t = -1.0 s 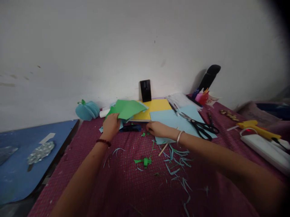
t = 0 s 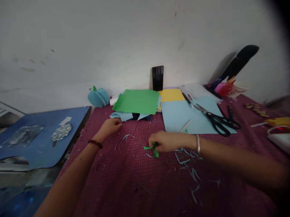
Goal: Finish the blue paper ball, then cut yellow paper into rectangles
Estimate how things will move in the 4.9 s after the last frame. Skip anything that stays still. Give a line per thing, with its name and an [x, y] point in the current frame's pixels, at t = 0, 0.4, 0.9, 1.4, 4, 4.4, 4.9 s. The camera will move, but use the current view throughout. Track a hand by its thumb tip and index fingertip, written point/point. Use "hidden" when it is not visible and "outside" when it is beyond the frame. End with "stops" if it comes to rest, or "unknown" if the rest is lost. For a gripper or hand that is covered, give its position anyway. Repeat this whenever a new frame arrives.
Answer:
wooden skewer: [183, 128] [180, 133] [187, 141] [231, 135] [199, 149] [223, 162] hidden
curled green paper scrap: [155, 150] [153, 167] stops
left hand: [122, 124]/[120, 127] [125, 120]/[123, 121] [122, 136]/[122, 128] [163, 135]/[164, 128] [107, 122]/[108, 123] [116, 134]/[117, 136] [95, 153]/[97, 151]
right hand: [157, 148]/[151, 149] [182, 133]/[179, 133] [181, 139]/[179, 141] [200, 127]/[189, 131] [210, 160]/[199, 155] [222, 168]/[212, 157] unknown

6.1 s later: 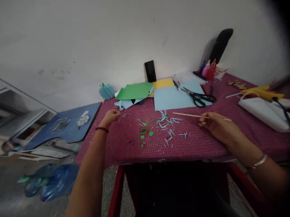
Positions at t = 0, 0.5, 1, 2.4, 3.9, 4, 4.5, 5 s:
left hand: [122, 116]/[121, 115] [123, 118]/[119, 121] unknown

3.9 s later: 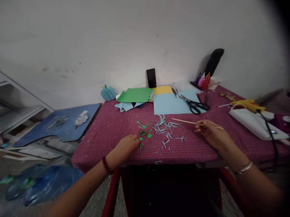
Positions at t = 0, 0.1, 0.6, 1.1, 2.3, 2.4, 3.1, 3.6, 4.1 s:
bunch of thin blue paper trimmings: [164, 128] [164, 128] [164, 128] [164, 128] [164, 128] [164, 128] [168, 128] [159, 127] [153, 131]
curled green paper scrap: [142, 133] [142, 133] [143, 133] hidden [163, 134] stops
left hand: [137, 145]/[139, 148] [137, 145]/[138, 146] [144, 128]/[143, 130] [142, 131]/[146, 128] [163, 121]/[168, 119] [161, 121]/[166, 121] [170, 125]/[174, 121] [160, 124]/[160, 127] [162, 165]/[161, 168]
right hand: [203, 122]/[199, 123] [203, 122]/[199, 124] [203, 122]/[199, 123] [203, 122]/[200, 123] [206, 121]/[201, 123] [206, 121]/[201, 123] [209, 119]/[206, 121] stops

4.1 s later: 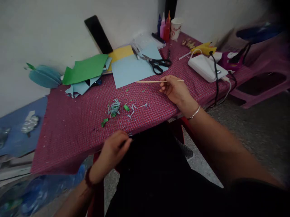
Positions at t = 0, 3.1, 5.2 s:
wooden skewer: [160, 81] [151, 95] [151, 95]
left hand: [128, 138]/[128, 141] [131, 165]/[130, 171] [137, 150]/[139, 151]
right hand: [165, 76]/[164, 80] [131, 147]/[134, 148] [133, 134]/[131, 132]

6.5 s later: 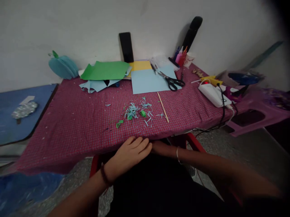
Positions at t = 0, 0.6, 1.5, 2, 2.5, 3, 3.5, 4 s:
wooden skewer: [163, 107] [163, 107] [163, 107] [163, 107] [159, 109] [178, 104] [175, 102] [175, 102]
left hand: [142, 152]/[150, 147] [143, 142]/[145, 142] [109, 161]/[109, 160] [128, 171]/[129, 169] [120, 143]/[119, 147] [122, 124]/[122, 126] [131, 99]/[131, 100] [105, 106]/[104, 104]
right hand: [148, 151]/[147, 153] [139, 105]/[139, 101] [165, 144]/[165, 142] [172, 143]/[172, 145] [160, 106]/[158, 100] [180, 100]/[176, 95] [158, 98]/[157, 100] [147, 93]/[145, 95]

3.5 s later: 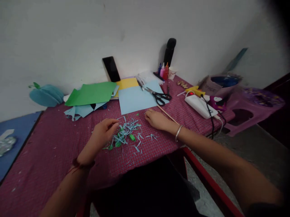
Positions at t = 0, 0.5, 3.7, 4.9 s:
green paper sheet: [92, 94] [92, 94] [149, 83] [147, 85]
left hand: [117, 123]/[119, 123] [92, 132]/[91, 129] [76, 120]/[78, 125] [36, 99]/[31, 97]
right hand: [147, 116]/[147, 118] [134, 113]/[133, 116] [152, 88]/[151, 88] unknown

